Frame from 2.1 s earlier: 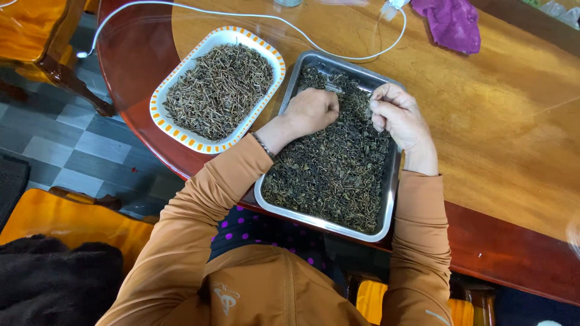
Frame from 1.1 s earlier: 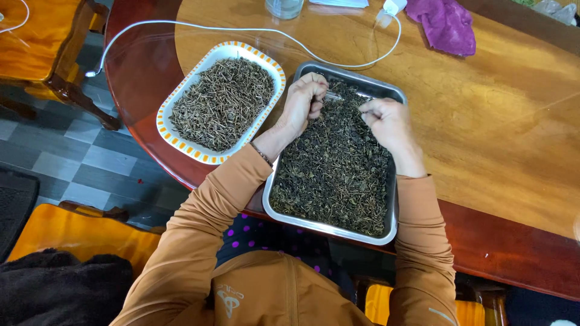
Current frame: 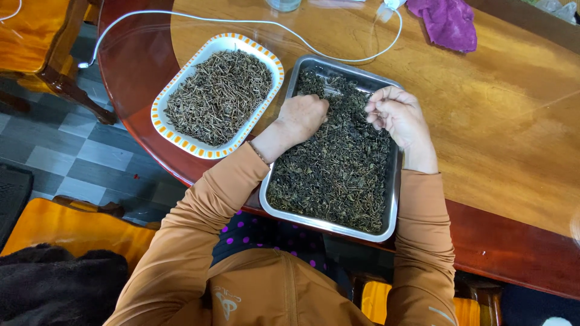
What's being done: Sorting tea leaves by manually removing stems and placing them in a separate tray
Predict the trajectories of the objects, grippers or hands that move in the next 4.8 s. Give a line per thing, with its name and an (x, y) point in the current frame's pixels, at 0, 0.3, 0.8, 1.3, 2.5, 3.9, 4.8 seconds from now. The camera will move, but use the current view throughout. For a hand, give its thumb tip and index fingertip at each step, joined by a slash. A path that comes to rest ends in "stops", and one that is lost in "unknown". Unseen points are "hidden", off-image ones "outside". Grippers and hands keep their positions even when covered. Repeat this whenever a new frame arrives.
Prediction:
left hand: (325, 117)/(321, 115) (332, 109)/(328, 110) (334, 93)/(333, 96) (321, 80)/(326, 82) (315, 78)/(300, 78) (340, 104)/(343, 100) (331, 102)/(334, 100)
right hand: (376, 104)/(372, 99) (367, 118)/(359, 120) (334, 126)/(331, 123) (344, 110)/(344, 116) (384, 112)/(388, 102) (374, 110)/(373, 116) (369, 113)/(368, 108)

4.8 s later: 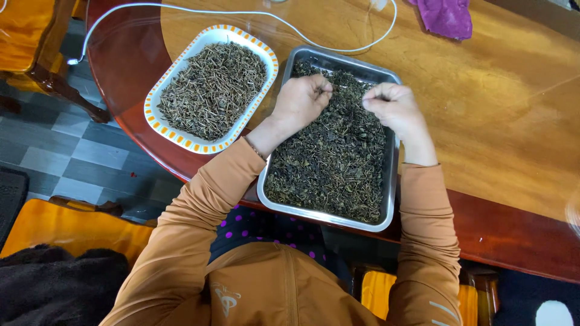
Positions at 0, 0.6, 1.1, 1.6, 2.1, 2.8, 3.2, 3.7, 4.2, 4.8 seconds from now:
left hand: (328, 93)/(331, 91) (320, 99)/(318, 100) (323, 98)/(321, 101) (333, 92)/(334, 91) (332, 85)/(332, 88) (320, 117)/(321, 119) (332, 102)/(331, 100) (324, 81)/(332, 81) (334, 85)/(329, 94) (335, 98)/(334, 104)
right hand: (366, 103)/(366, 98) (364, 91)/(363, 93) (367, 119)/(365, 117) (347, 120)/(345, 116) (371, 96)/(371, 94) (357, 109)/(356, 103) (364, 100)/(369, 97) (384, 91)/(389, 88) (351, 115)/(341, 116) (365, 115)/(362, 108)

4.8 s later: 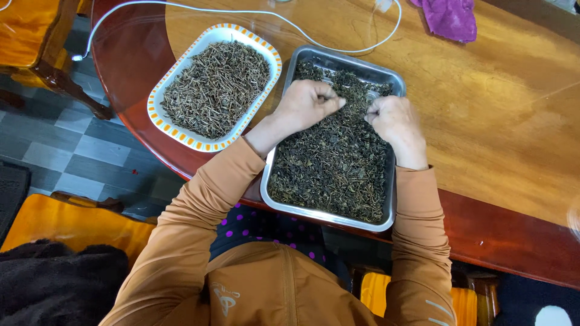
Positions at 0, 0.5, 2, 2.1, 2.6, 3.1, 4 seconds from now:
left hand: (339, 99)/(337, 105) (335, 116)/(341, 114) (326, 123)/(330, 122) (330, 120)/(335, 120) (329, 85)/(333, 84) (328, 79)/(333, 85) (331, 74)/(320, 91)
right hand: (368, 117)/(366, 109) (356, 118)/(353, 112) (371, 94)/(367, 94) (368, 97)/(365, 98) (353, 106)/(350, 102) (347, 107)/(345, 102) (346, 85)/(350, 87)

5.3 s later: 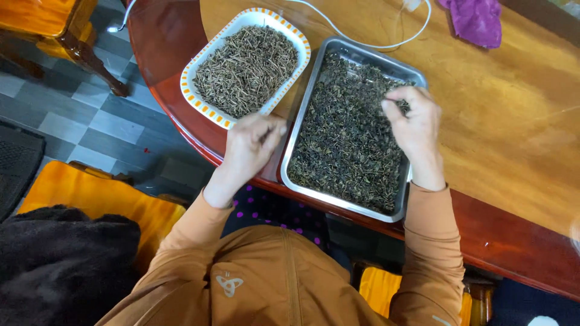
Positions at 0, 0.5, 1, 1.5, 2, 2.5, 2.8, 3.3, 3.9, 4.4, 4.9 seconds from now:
left hand: (285, 126)/(283, 130) (258, 126)/(262, 123) (277, 107)/(267, 109) (285, 106)/(279, 107) (282, 102)/(280, 108) (284, 96)/(281, 100) (319, 89)/(305, 89) (270, 99)/(269, 102) (265, 108)/(261, 110) (265, 107)/(265, 110) (334, 112)/(325, 106)
right hand: (386, 101)/(388, 94) (402, 106)/(416, 95) (394, 110)/(407, 99) (393, 110)/(405, 99) (391, 109)/(402, 99) (391, 108)/(400, 98) (390, 111)/(399, 99) stops

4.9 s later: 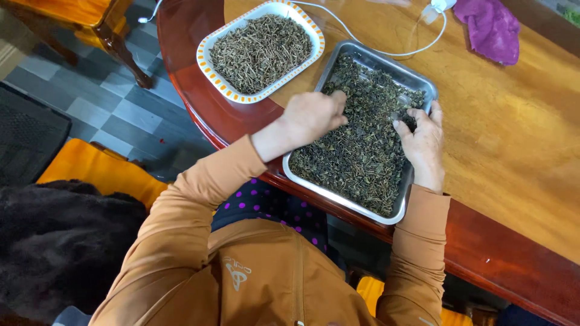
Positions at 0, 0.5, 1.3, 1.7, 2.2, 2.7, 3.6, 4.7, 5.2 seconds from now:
white tray with orange-striped rim, filled with tea stems: (260, 52) (261, 54) (248, 57) (257, 70) (252, 74) stops
left hand: (339, 116)/(331, 109) (253, 107)/(250, 105) (261, 117)/(271, 114) (266, 130)/(277, 131) (399, 244)/(418, 237) (398, 270)/(399, 270) (342, 98)/(342, 95) (357, 108)/(355, 107) (355, 108)/(356, 108)
right hand: (397, 122)/(409, 111) (401, 121)/(423, 107) (408, 121)/(420, 109) (411, 117)/(417, 107) (481, 74)/(481, 76) (466, 79)/(473, 75) (391, 94)/(375, 106) (378, 121)/(377, 117) (370, 120)/(369, 124)

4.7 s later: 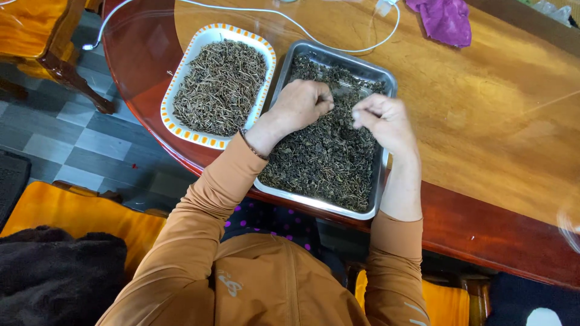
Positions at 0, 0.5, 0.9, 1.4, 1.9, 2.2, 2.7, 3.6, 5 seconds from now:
left hand: (331, 105)/(329, 105) (329, 105)/(330, 104) (331, 117)/(330, 114) (332, 91)/(332, 92) (333, 87)/(333, 87) (322, 80)/(333, 79) (329, 81)/(334, 82) (319, 104)/(316, 108) (329, 96)/(332, 97)
right hand: (354, 115)/(352, 111) (346, 115)/(345, 119) (358, 97)/(360, 100) (334, 122)/(332, 117) (336, 116)/(334, 109) (329, 108)/(325, 105) (336, 100)/(336, 101) (346, 99)/(344, 102) (362, 96)/(365, 94)

